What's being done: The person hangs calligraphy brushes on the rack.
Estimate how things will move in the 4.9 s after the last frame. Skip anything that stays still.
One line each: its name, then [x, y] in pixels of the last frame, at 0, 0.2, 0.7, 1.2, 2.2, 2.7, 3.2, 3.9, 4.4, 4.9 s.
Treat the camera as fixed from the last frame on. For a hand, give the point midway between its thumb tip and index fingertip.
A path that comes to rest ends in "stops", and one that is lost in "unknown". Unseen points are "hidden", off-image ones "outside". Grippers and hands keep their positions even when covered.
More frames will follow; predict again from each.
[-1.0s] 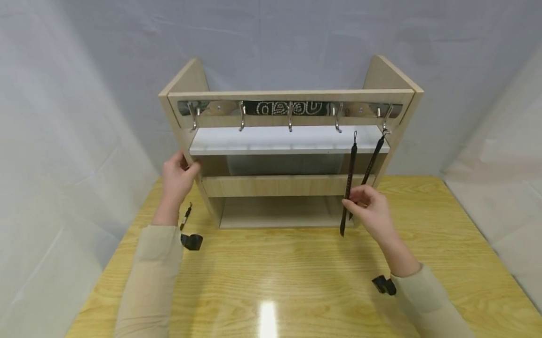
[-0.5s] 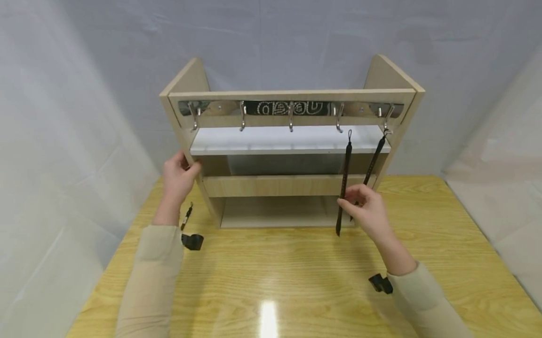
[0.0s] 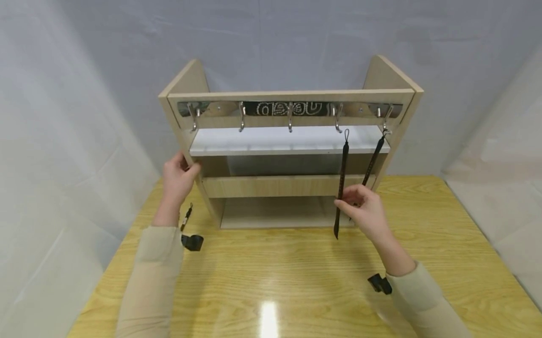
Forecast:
dark calligraphy brush with hanging loop: [341, 187] [340, 187] [339, 187] [338, 188] [333, 185] [330, 183] [330, 179] stops
right hand: [329, 197] [328, 198] [327, 197] [326, 197] [322, 193] [320, 191] [318, 187] stops

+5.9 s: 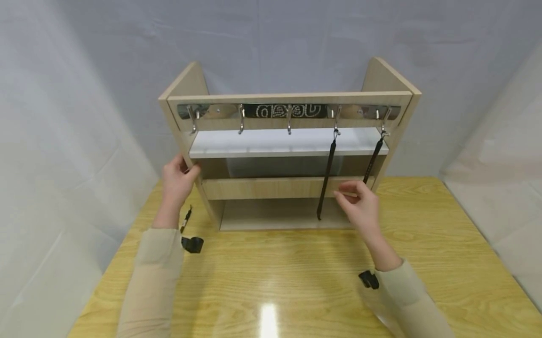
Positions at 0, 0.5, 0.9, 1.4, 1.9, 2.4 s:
right hand: [328, 189] [340, 189] [350, 188] [366, 185] [374, 177] [373, 166]

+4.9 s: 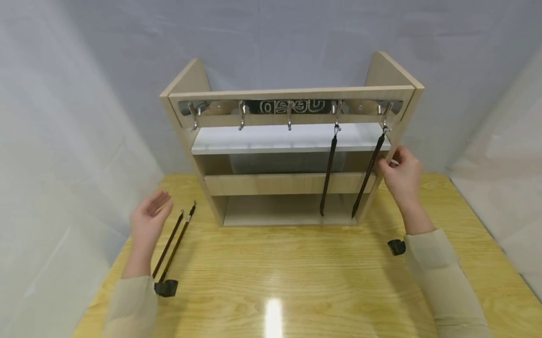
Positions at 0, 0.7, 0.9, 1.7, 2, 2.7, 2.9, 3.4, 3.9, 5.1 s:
dark calligraphy brush with hanging loop: hidden [150, 258] [150, 258] [150, 258] [150, 258] [150, 257] [150, 257] [151, 255] [151, 256] [141, 242]
left hand: [165, 195] [136, 229] [137, 235] [145, 240] [146, 242] [148, 246] [149, 245] [152, 245] [151, 248] [140, 237]

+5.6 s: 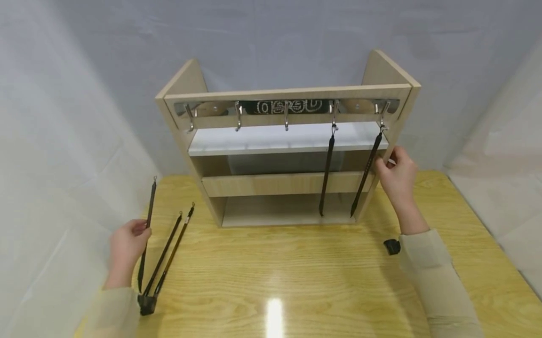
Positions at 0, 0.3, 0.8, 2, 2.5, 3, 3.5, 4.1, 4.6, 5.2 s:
dark calligraphy brush with hanging loop: [147, 235] [153, 228] [166, 220] [205, 207] [223, 203] [240, 197] [254, 193] [266, 189] [274, 187] [282, 186]
left hand: [145, 223] [151, 218] [163, 213] [202, 206] [220, 203] [236, 197] [248, 194] [260, 191] [270, 189] [276, 187]

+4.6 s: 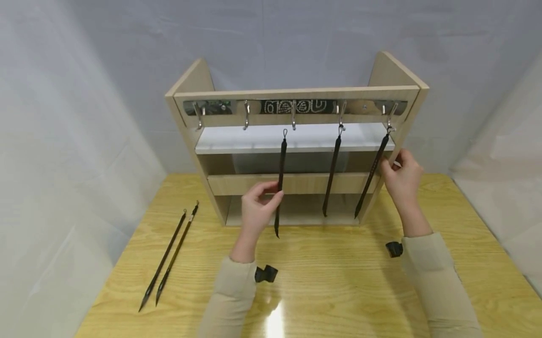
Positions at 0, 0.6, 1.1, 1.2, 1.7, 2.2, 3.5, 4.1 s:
dark calligraphy brush with hanging loop: [279, 186] [287, 185] [288, 185] [288, 185] [287, 183] [287, 182] [288, 182] [289, 177]
left hand: [275, 188] [281, 186] [282, 186] [282, 185] [282, 184] [282, 182] stops

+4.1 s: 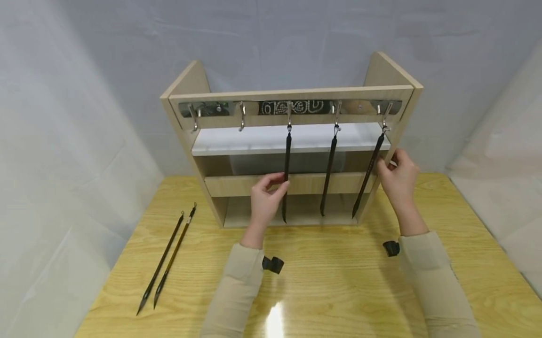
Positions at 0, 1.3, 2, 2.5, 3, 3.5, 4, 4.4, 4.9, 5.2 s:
left hand: [280, 179] [281, 178] [279, 179] [272, 183] [261, 187] [239, 193] [211, 200] [198, 206] [184, 211] [177, 216]

